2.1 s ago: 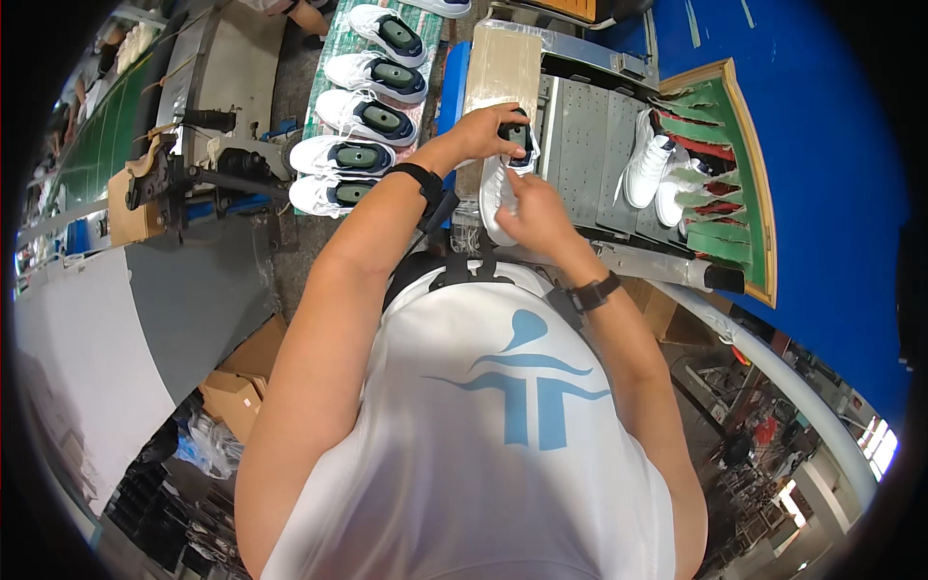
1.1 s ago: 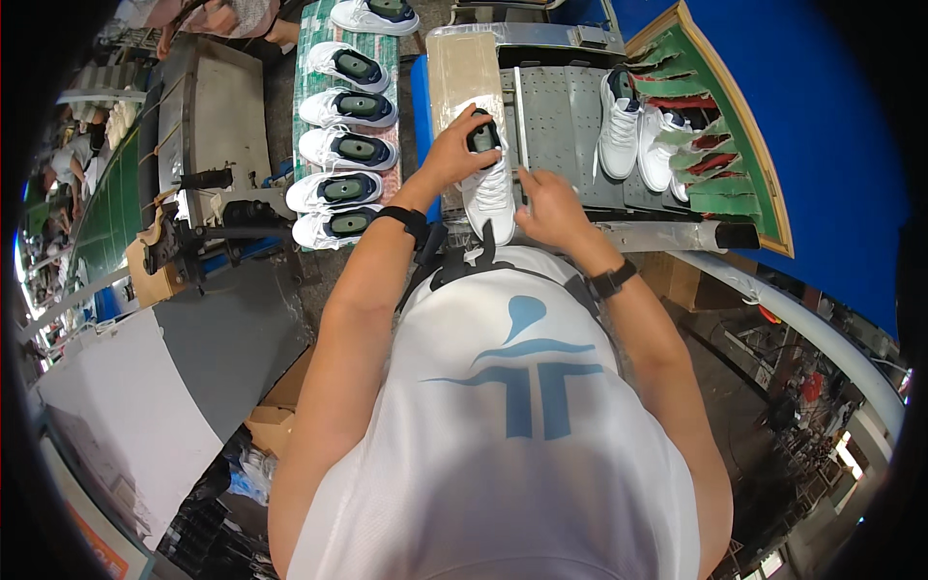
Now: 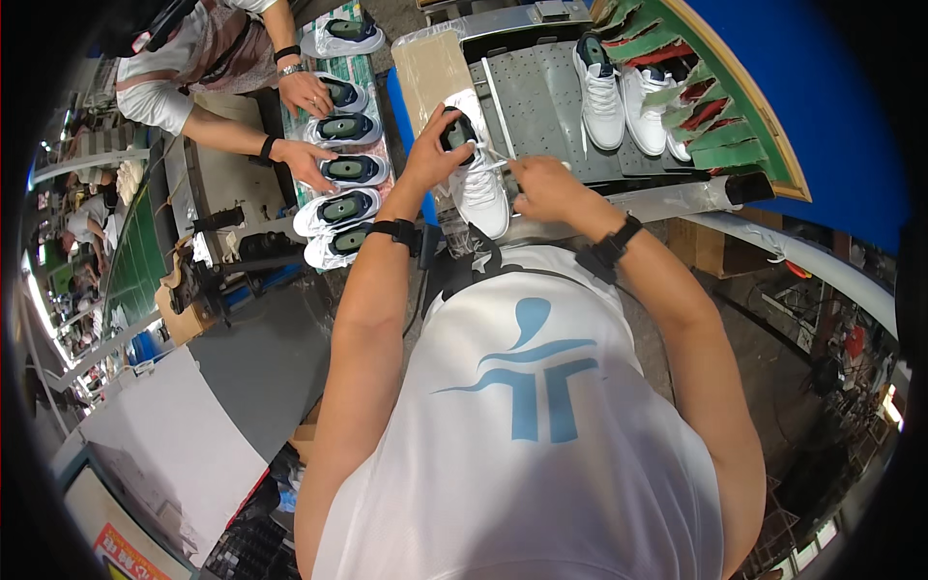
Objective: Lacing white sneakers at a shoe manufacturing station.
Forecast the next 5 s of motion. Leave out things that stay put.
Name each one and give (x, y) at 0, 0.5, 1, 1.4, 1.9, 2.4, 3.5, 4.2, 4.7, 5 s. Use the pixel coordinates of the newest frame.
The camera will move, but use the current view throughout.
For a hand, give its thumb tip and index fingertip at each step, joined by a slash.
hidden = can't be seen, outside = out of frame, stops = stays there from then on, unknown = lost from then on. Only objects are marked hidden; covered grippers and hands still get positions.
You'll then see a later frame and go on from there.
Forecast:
right hand: (519, 200)/(519, 176) (534, 250)/(537, 211) (487, 217)/(481, 174) (482, 217)/(468, 181) (478, 211)/(470, 177) (492, 221)/(475, 184) (505, 206)/(492, 162) (500, 213)/(483, 175) (491, 225)/(475, 191) (497, 212)/(478, 176)

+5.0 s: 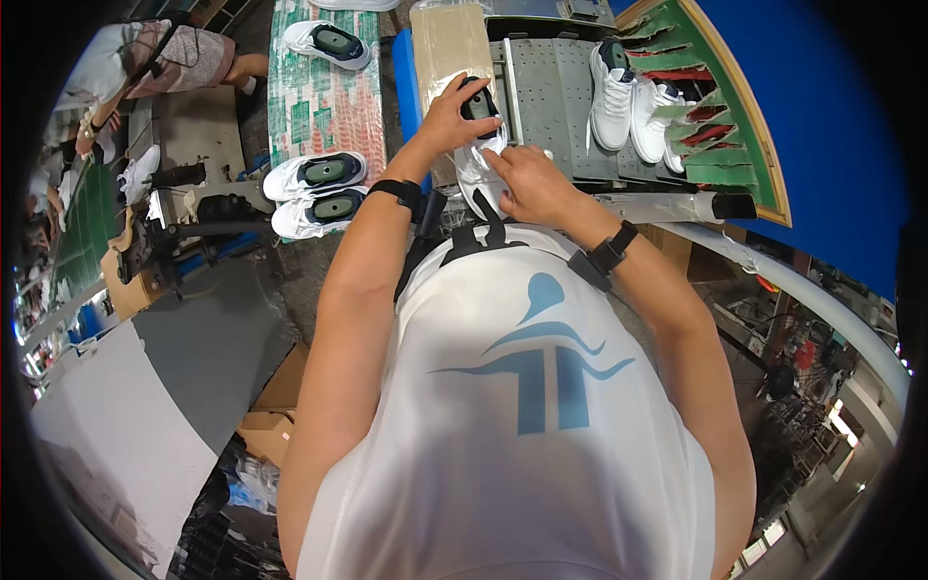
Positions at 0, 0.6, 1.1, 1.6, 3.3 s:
white sneaker with green last: (478, 146) (476, 145) (481, 150) (480, 147) (307, 100)
left hand: (497, 125)/(487, 82) (494, 124)/(483, 81) (492, 127)/(484, 82) (489, 123)/(483, 83) (618, 100)/(578, 69)
right hand: (505, 194)/(490, 154) (505, 205)/(491, 168) (517, 186)/(510, 150) (521, 198)/(516, 158) (601, 250)/(600, 233)

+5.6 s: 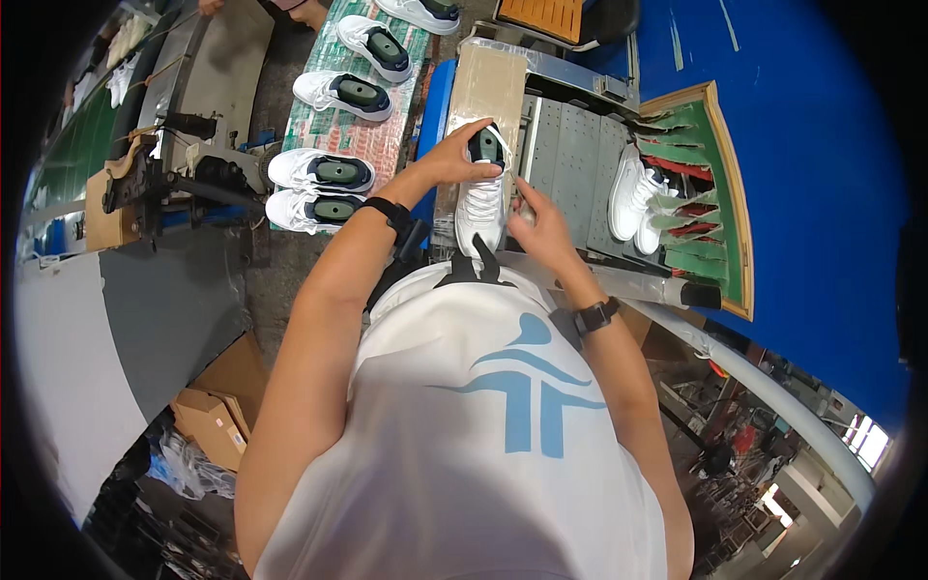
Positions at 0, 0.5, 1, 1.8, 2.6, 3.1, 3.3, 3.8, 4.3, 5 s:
white sneaker with green last: (481, 191) (484, 189) (481, 189) (482, 189) (479, 186) (483, 188) (486, 190) (484, 192) (486, 192) (456, 186)
thin metal lacing hook: (513, 174) hidden hidden (518, 230) (517, 222) (516, 217) (515, 216) hidden hidden hidden
left hand: (495, 174)/(492, 125) (499, 170)/(483, 118) (495, 165)/(473, 115) (500, 166)/(477, 119) (503, 168)/(478, 118) (500, 168)/(478, 117) (503, 167)/(481, 121) (502, 169)/(474, 119) (504, 174)/(475, 125) (452, 170)/(452, 161)
right hand: (511, 221)/(514, 186) (509, 233)/(513, 191) (512, 241)/(517, 201) (531, 278)/(534, 242) (481, 226)/(478, 187) (515, 230)/(511, 191) (528, 265)/(525, 220) (508, 251)/(511, 213) (501, 243)/(494, 205) (542, 237)/(540, 219)

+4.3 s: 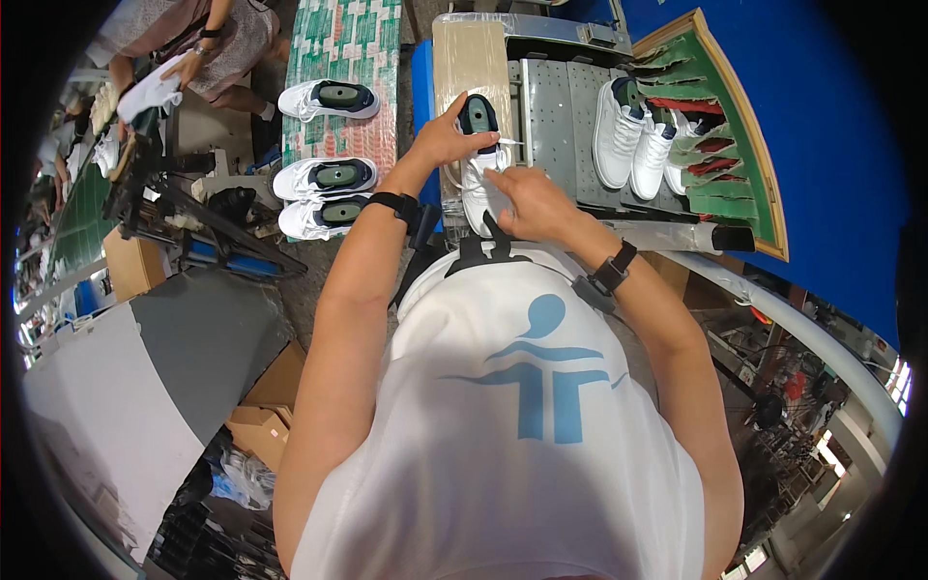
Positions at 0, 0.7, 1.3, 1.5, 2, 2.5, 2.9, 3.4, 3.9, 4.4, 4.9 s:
white sneaker with green last: (483, 164) (454, 164) (309, 143) (322, 131) (315, 135) stops
white sneaker with green last: (618, 135) (618, 135) (618, 135) (618, 135) (622, 130) (582, 137) (505, 155) (488, 161) stops
thin metal lacing hook: hidden hidden (541, 201) (553, 221) (592, 254) (594, 244) (536, 216) hidden hidden hidden hidden
left hand: (498, 142)/(460, 99) (446, 149)/(445, 140) (317, 151)/(325, 118) (335, 143)/(337, 122) (625, 140)/(593, 102) (556, 131)/(546, 115) (493, 146)/(475, 115) (446, 113)/(460, 118) (491, 130)/(478, 83) (497, 139)/(491, 93) (503, 130)/(490, 94)
right hand: (508, 213)/(493, 176) (551, 199)/(547, 180) (548, 221)/(543, 206) (559, 237)/(556, 224) (595, 280)/(593, 261) (597, 269)/(592, 255) (547, 223)/(540, 202) (514, 205)/(515, 165) (488, 181)/(490, 150) (502, 226)/(480, 208) (543, 245)/(539, 197)

